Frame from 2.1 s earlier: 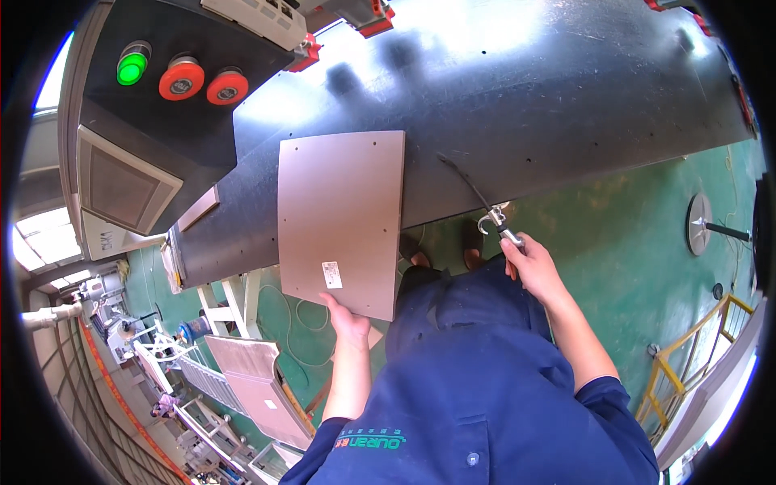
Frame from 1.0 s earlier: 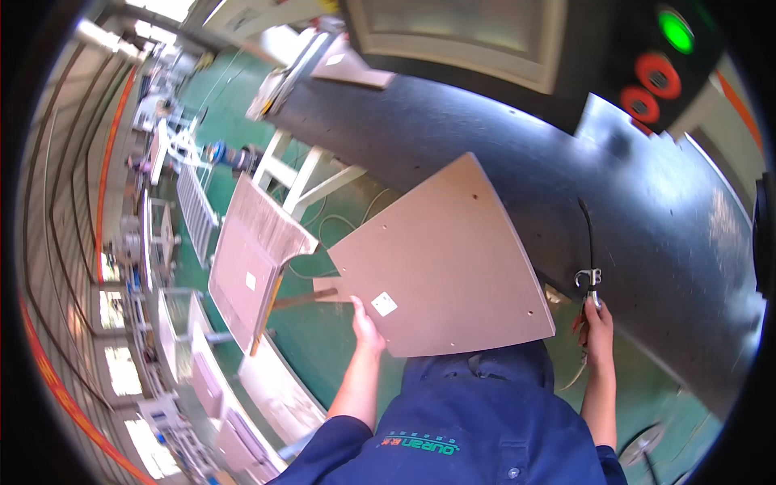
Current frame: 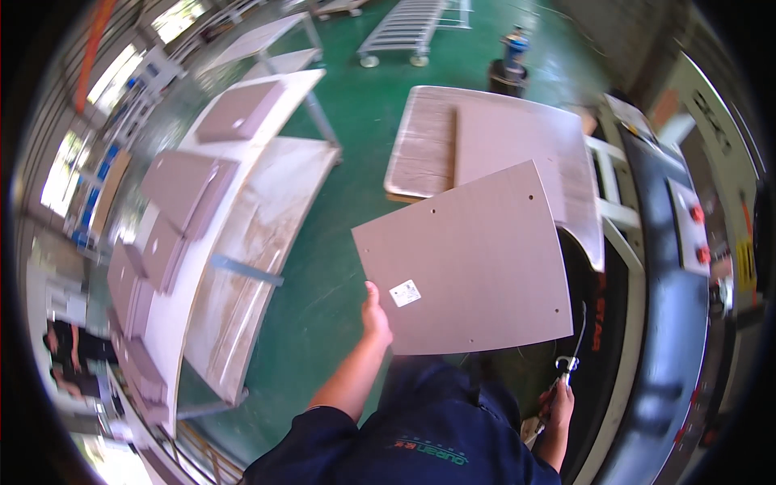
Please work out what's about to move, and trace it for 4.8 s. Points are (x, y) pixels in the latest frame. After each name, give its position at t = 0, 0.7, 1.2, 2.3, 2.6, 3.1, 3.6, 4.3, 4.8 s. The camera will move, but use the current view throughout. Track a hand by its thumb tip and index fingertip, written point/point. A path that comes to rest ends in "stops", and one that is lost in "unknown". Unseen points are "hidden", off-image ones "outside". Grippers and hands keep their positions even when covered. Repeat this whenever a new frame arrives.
mauve drilled panel with white label: (467, 267) (239, 296) (175, 285) (166, 236) (166, 236) (166, 236) hidden hidden hidden
mauve drilled panel with white label: (509, 145) (509, 145) (509, 145) (509, 145) (509, 145) (509, 145) (513, 168) (574, 169) (664, 349)
air blow gun with long black nozzle: (566, 367) (489, 299) (408, 268) (405, 278) (412, 291) (482, 348) (489, 410) (613, 378) (578, 452)
left hand: (366, 282)/(389, 282) (262, 367)/(272, 352) (205, 339)/(216, 329) (184, 254)/(201, 260) (263, 284)/(268, 290) (421, 204)/(424, 216) (460, 174)/(455, 176) (494, 173)/(500, 150) (605, 333)/(618, 317)
right hand: (565, 378)/(556, 388) (496, 307)/(500, 319) (414, 275)/(419, 292) (408, 286)/(408, 303) (405, 303)/(403, 318) (470, 357)/(460, 362) (478, 412)/(464, 414) (601, 383)/(590, 392) (571, 453)/(561, 451)

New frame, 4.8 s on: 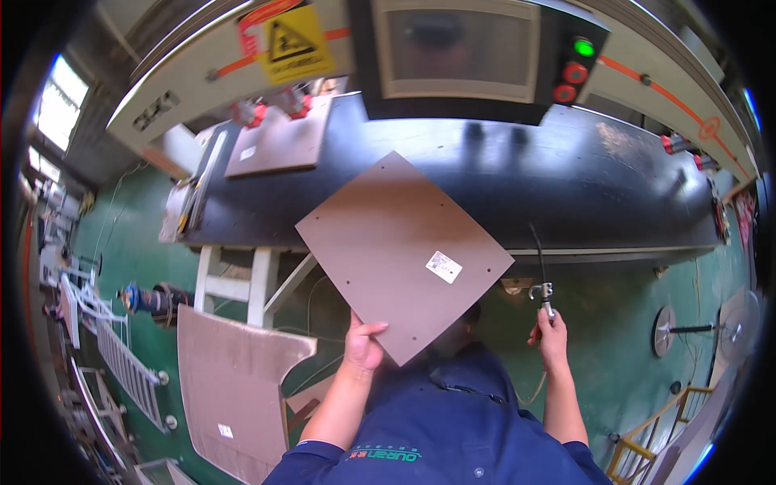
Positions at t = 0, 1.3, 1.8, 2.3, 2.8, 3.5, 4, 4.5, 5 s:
mauve drilled panel with white label: (404, 255) (512, 148) (522, 138) (507, 145) stops
mauve drilled panel with white label: (279, 138) (279, 138) (279, 138) (279, 138) (274, 145) (300, 204) (289, 220) (310, 322) outside
air blow gun with long black nozzle: (543, 293) (579, 279) (646, 174) (652, 156) (602, 193) (446, 224) (464, 232) (487, 230) (439, 270)
left hand: (387, 328)/(371, 292) (494, 179)/(482, 155) (496, 172)/(484, 152) (323, 196)/(309, 188) (319, 166)/(298, 159) (321, 276)/(314, 283) (323, 247)/(312, 246) (348, 390)/(339, 375) outside
right hand: (543, 309)/(538, 320) (577, 292)/(572, 303) (645, 187)/(636, 201) (647, 167)/(641, 185) (604, 201)/(600, 223) (451, 237)/(461, 248) (474, 242)/(483, 252) (499, 236)/(505, 247) (452, 273)/(463, 279)

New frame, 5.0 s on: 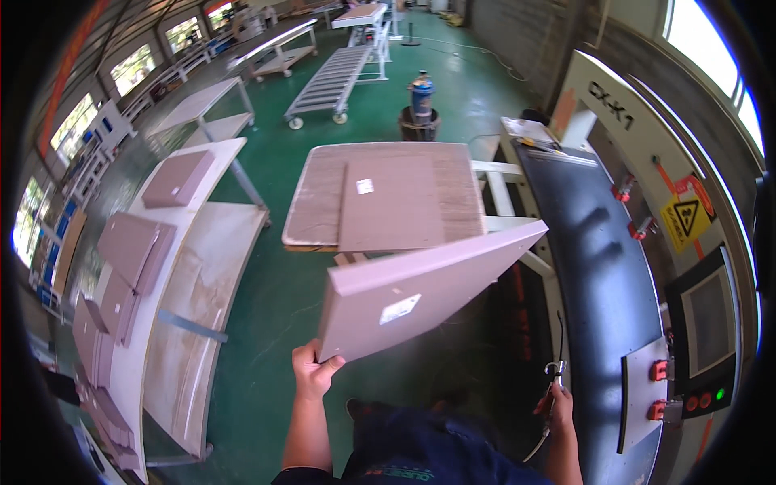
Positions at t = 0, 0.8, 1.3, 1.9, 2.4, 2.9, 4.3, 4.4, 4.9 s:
mauve drilled panel with white label: (418, 291) (199, 325) (245, 322) (352, 308) (561, 310) (583, 265) (596, 215) stops
air blow gun with long black nozzle: (557, 370) (408, 331) (450, 387) (496, 395) (521, 441) (533, 420) (559, 367) (579, 333) (587, 331)
left hand: (344, 356)/(334, 349) (217, 380)/(216, 375) (212, 351)/(224, 342) (277, 327)/(279, 305) (505, 278)/(509, 274) (548, 240)/(548, 242) (580, 231)/(586, 217) (596, 212)/(598, 199) (637, 175)/(646, 158)
right hand: (556, 381)/(549, 392) (412, 348)/(412, 361) (443, 399)/(438, 408) (490, 407)/(483, 415) (512, 446)/(500, 451) (524, 422)/(512, 424) (553, 370)/(544, 379) (575, 337)/(568, 352) (582, 335)/(573, 348)

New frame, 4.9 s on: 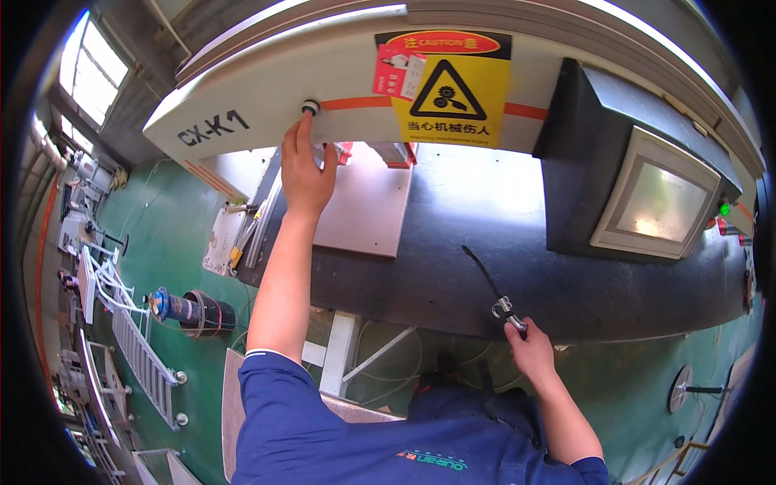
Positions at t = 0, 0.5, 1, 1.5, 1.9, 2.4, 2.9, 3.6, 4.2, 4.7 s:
mauve drilled panel with white label: (616, 244) (616, 244) (616, 244) (616, 244) (613, 270) (616, 287) (617, 302) (620, 307) (619, 251) (612, 245)
air blow gun with long black nozzle: (506, 310) (548, 339) (593, 344) (631, 349) (642, 326) (643, 348) (639, 359) (645, 346) (628, 349) (620, 355)
left hand: (329, 145)/(308, 114) (329, 152)/(312, 120) (514, 281)/(514, 258) (568, 270)/(548, 260) (596, 332)/(590, 308) (578, 324)/(572, 289) (564, 322)/(554, 289) (582, 379)/(588, 347) (581, 288)/(573, 272) (581, 280)/(576, 260)
right hand: (509, 327)/(516, 335) (545, 353)/(545, 364) (591, 356)/(586, 369) (631, 360)/(624, 369) (643, 338)/(638, 347) (642, 359)/(638, 371) (640, 368)/(638, 379) (643, 357)/(635, 364) (627, 362)/(620, 367) (619, 366)/(613, 372)

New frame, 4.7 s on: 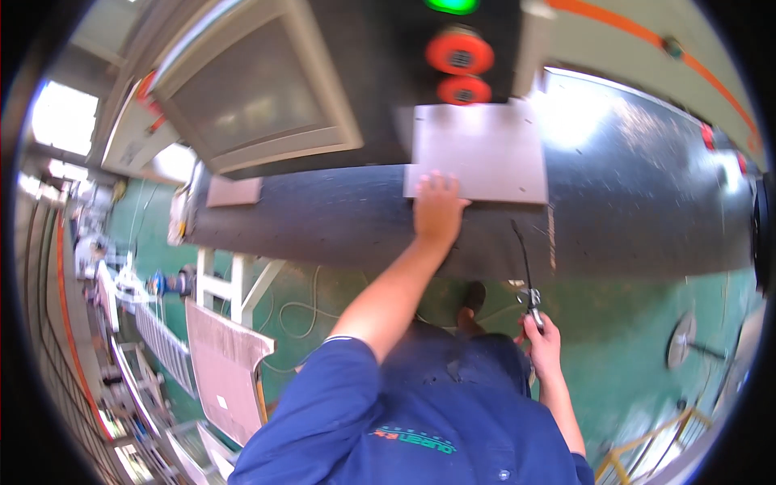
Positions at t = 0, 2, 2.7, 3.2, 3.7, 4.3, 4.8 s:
air blow gun with long black nozzle: (532, 301) hidden (465, 324) (474, 305) (429, 313) (537, 278) (590, 282)
left hand: (465, 201)/(451, 177) (382, 386)/(384, 384) (376, 401)/(378, 400) (367, 392)/(370, 392) (371, 382)/(374, 381) (361, 368)/(363, 368) (360, 362)/(363, 363)

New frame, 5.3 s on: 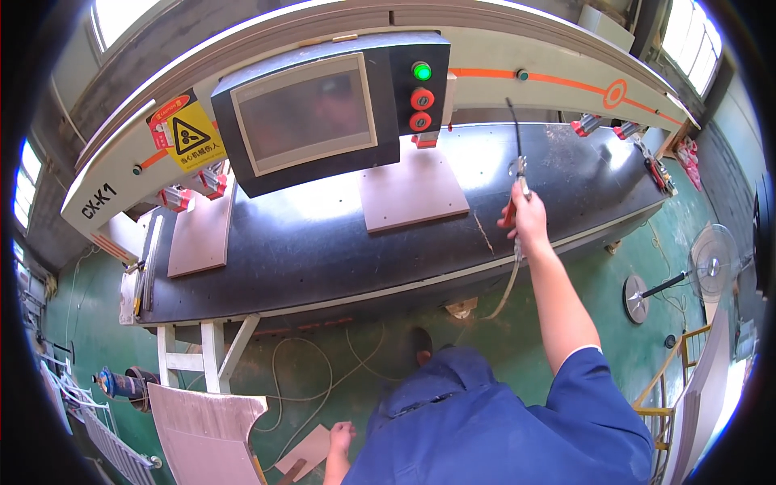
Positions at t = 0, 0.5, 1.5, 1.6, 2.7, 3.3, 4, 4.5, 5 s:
mauve drilled panel with white label: (200, 232) (200, 232) (200, 232) (200, 232) (200, 232) (199, 235) (235, 262) (236, 277) (266, 276)
air blow gun with long black nozzle: (520, 169) (539, 137) (462, 252) (463, 258) (357, 301) (346, 283) (328, 251) (319, 224) (362, 264)
left hand: (348, 423)/(351, 423) (352, 427)/(354, 427) (362, 445)/(365, 445) (361, 449)/(364, 449) (263, 340)/(255, 335) (252, 271)/(228, 261) (229, 286)/(214, 286) (257, 311)/(242, 310) (237, 274)/(225, 274)
right hand: (516, 183)/(512, 200) (532, 145)/(531, 167) (461, 265)/(473, 269) (462, 269)/(472, 281) (363, 313)/(376, 321) (350, 293)/(361, 301) (331, 263)/(339, 273) (321, 243)/(331, 242) (359, 286)/(369, 284)

